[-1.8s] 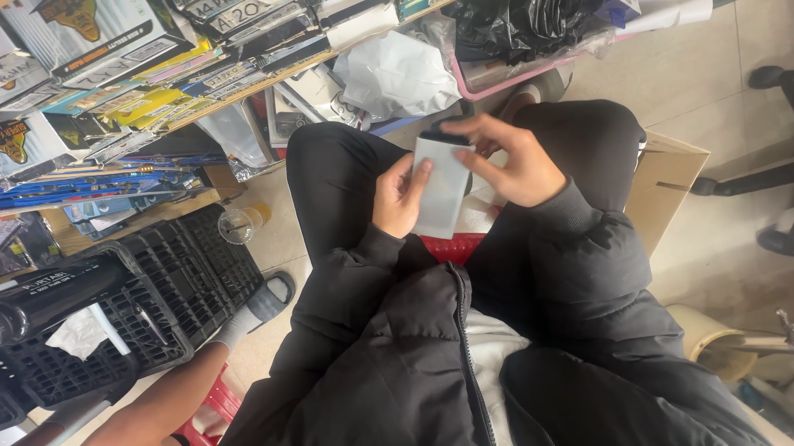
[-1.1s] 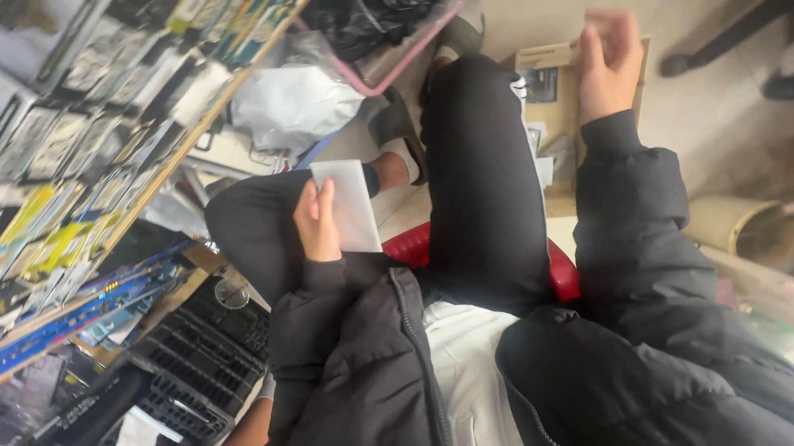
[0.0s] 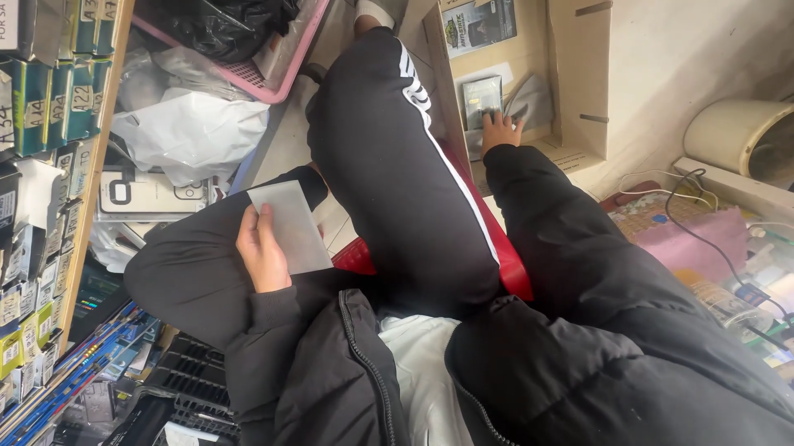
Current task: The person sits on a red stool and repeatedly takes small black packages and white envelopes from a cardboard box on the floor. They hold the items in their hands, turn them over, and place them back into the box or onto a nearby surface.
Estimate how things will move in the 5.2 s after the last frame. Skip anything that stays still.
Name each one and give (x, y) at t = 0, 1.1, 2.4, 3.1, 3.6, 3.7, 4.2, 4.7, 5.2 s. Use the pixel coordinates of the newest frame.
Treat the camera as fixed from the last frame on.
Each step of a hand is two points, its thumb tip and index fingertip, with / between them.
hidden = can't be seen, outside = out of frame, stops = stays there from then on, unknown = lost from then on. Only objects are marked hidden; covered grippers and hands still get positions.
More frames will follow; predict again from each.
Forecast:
translucent sleeve with screen protector: (292, 227) (219, 261) hidden hidden hidden hidden hidden hidden hidden
stack of white sleeves: (476, 145) outside outside (229, 265) (258, 230) (266, 227) (201, 267) outside outside
anti-static screen protector box: (481, 100) hidden hidden (484, 98) (477, 101) (472, 101) (496, 87) (248, 139) (180, 237)
left hand: (269, 202)/(284, 203) (174, 281)/(227, 226) (261, 310)/(257, 243) (254, 234)/(280, 211) (258, 215)/(284, 198) (257, 217)/(271, 185) (211, 226)/(244, 193) (132, 334)/(57, 353) (70, 403)/(41, 364)
right hand: (492, 143)/(487, 126) (264, 266)/(260, 240) (384, 125)/(368, 120) (484, 129)/(506, 115) (465, 129)/(494, 118) (467, 127)/(489, 120) (502, 110)/(520, 106) (265, 210)/(250, 186) (188, 291)/(185, 261)

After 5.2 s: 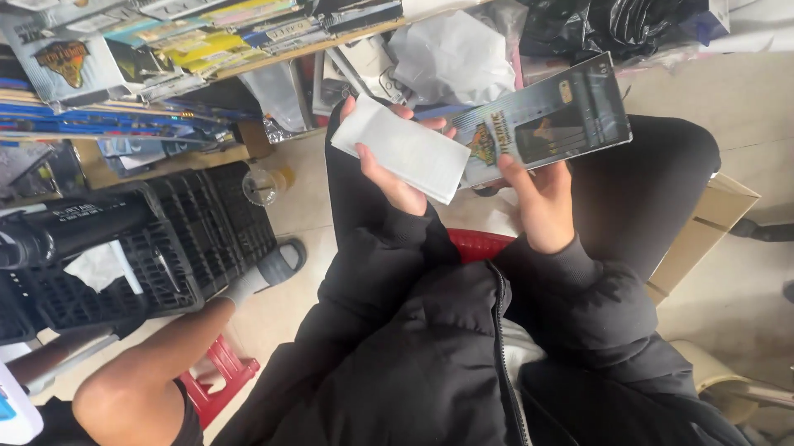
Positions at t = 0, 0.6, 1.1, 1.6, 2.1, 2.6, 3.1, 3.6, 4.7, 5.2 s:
stack of white sleeves: (401, 147) (424, 145) (472, 136) hidden hidden hidden hidden hidden hidden hidden
anti-static screen protector box: (541, 121) (533, 126) (541, 125) (549, 125) (552, 126) (552, 129) (543, 125) (539, 127) (79, 147) (33, 75)
left hand: (356, 149)/(351, 100) (412, 164)/(359, 123) (468, 183)/(477, 113) (465, 143)/(451, 88) (462, 140)/(443, 82) (462, 138)/(451, 82) (472, 140)/(463, 84) (466, 134)/(471, 130) (98, 218)/(100, 205) (65, 148)/(90, 135)
right hand: (502, 158)/(516, 137) (523, 145)/(506, 152) (524, 151)/(511, 160) (509, 158)/(488, 145) (511, 160)/(493, 141) (503, 165)/(489, 156) (523, 155)/(499, 133) (503, 160)/(497, 149) (470, 196)/(458, 190) (466, 197)/(457, 194)

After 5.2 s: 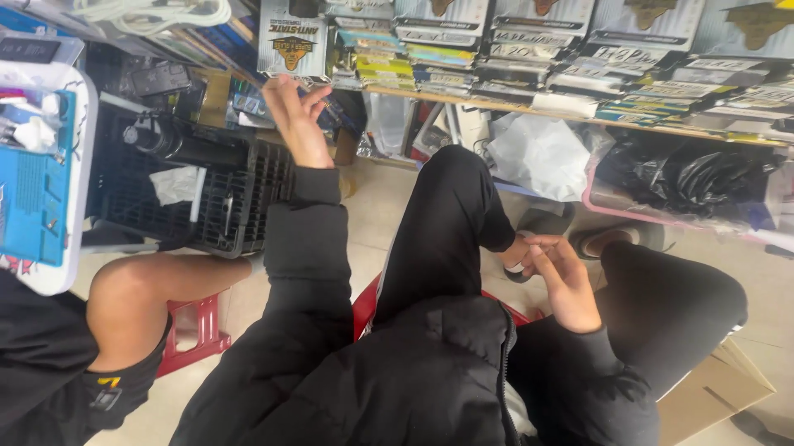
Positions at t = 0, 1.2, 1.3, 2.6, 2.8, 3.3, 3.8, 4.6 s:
anti-static screen protector box: hidden (663, 324) (663, 324) (627, 329) (629, 330) (710, 383) outside (733, 366)
left hand: (281, 81)/(291, 82) (521, 205)/(526, 188) (520, 204)/(527, 189) (603, 236)/(607, 223) (624, 246)/(623, 230) (754, 302)/(781, 294) (768, 408)/outside (696, 296)/(725, 306)
right hand: (534, 249)/(525, 245) (661, 362)/(655, 353) (624, 357)/(619, 349) (599, 328)/(638, 344) (600, 323)/(626, 347) (677, 372)/(730, 397) (744, 396)/outside (683, 392)/outside

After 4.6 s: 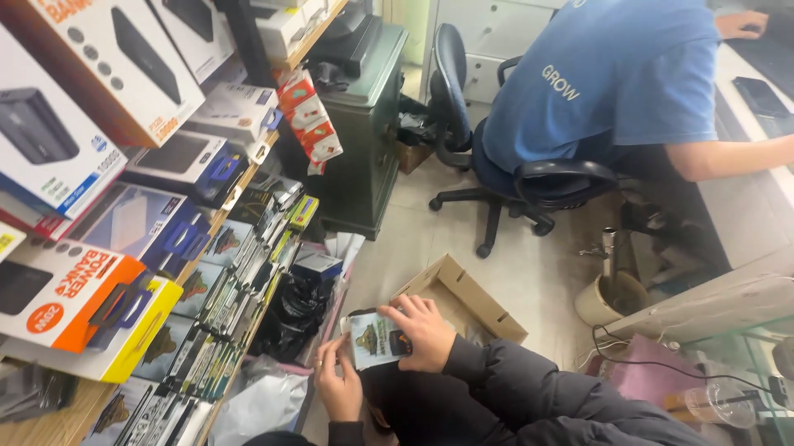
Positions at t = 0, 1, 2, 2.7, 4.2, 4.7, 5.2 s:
anti-static screen protector box: (378, 338) (348, 335) (382, 308) (453, 334) (425, 332) (457, 350) (444, 334)
stack of white sleeves: hidden hidden (330, 342) (340, 343) (308, 373) (332, 351) (336, 347)
left hand: (339, 352)/(345, 337) (317, 355)/(309, 355) (311, 345)/(309, 343) (306, 347)/(302, 344) (296, 374)/(319, 351) (323, 350)/(344, 338) (328, 344)/(348, 333)
right hand: (400, 364)/(380, 312) (356, 343)/(330, 322) (414, 326)/(374, 291) (446, 343)/(461, 326) (415, 289)/(421, 289) (464, 361)/(471, 349) (441, 347)/(457, 326)

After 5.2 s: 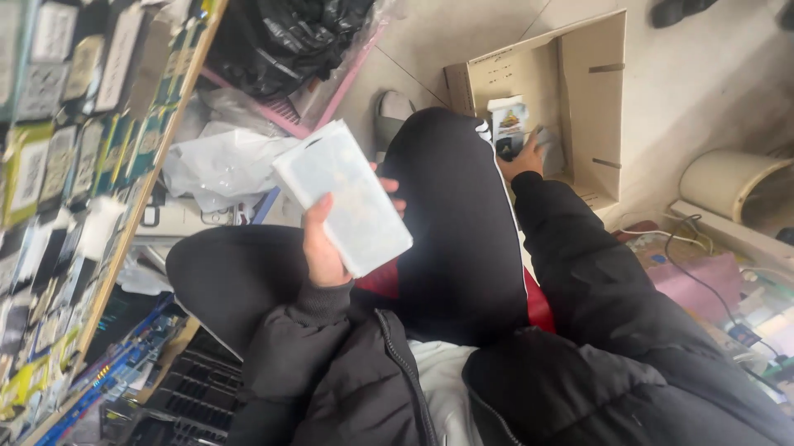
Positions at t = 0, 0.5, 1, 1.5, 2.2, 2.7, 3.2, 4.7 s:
stack of white sleeves: (342, 198) (297, 236) (222, 270) (278, 259) (274, 273) (236, 289) (251, 284) (237, 281)
black and gold screen protector: hidden hidden hidden hidden (249, 189) (302, 140) (216, 218) (208, 212)
left hand: (328, 197)/(372, 167) (298, 249)/(295, 208) (209, 271)/(140, 243) (267, 266)/(291, 273) (262, 278)/(279, 290) (216, 286)/(255, 285) (226, 280)/(254, 257) (208, 277)/(245, 269)
right hand: (495, 152)/(534, 132) (409, 149)/(402, 133) (234, 227)/(226, 193) (285, 179)/(296, 183) (266, 186)/(272, 188) (338, 134)/(331, 111) (231, 257)/(196, 206) (250, 290)/(215, 267)

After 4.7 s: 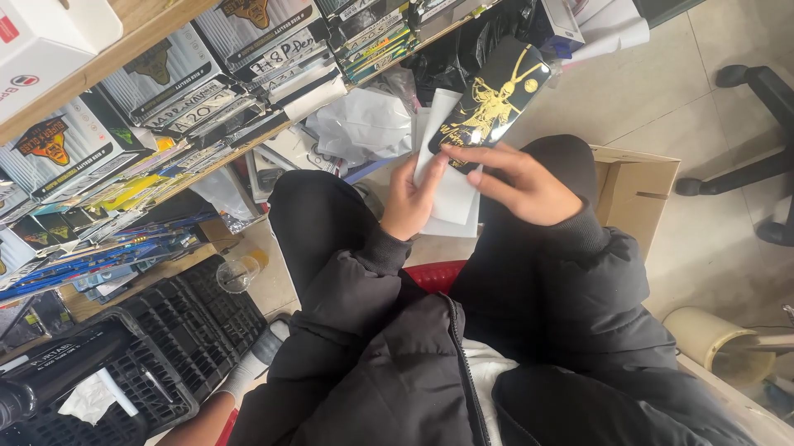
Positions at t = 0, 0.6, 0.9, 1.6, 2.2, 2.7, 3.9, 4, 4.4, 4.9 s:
stack of white sleeves: (448, 171) (443, 168) (444, 170) (450, 173) (454, 178) (457, 180) (446, 171) (448, 174) (462, 182) (460, 184)
black and gold screen protector: (490, 105) (473, 98) (477, 99) (494, 109) (500, 115) (500, 118) (479, 102) (486, 105) (508, 117) (521, 112)
left hand: (443, 153)/(450, 169) (432, 143)/(446, 158) (438, 144)/(448, 163) (446, 161)/(455, 154) (452, 163)/(458, 164) (458, 160)/(460, 178) (439, 145)/(447, 167) (444, 149)/(450, 172) (467, 166)/(470, 182) (452, 161)/(462, 156)
right hand: (472, 175)/(452, 149) (472, 174)/(450, 145) (481, 163)/(466, 143) (468, 183)/(444, 147) (486, 150)/(490, 95) (511, 122)/(531, 66) (470, 175)/(446, 149) (478, 160)/(464, 130) (511, 119)/(517, 92) (520, 116)/(523, 95)

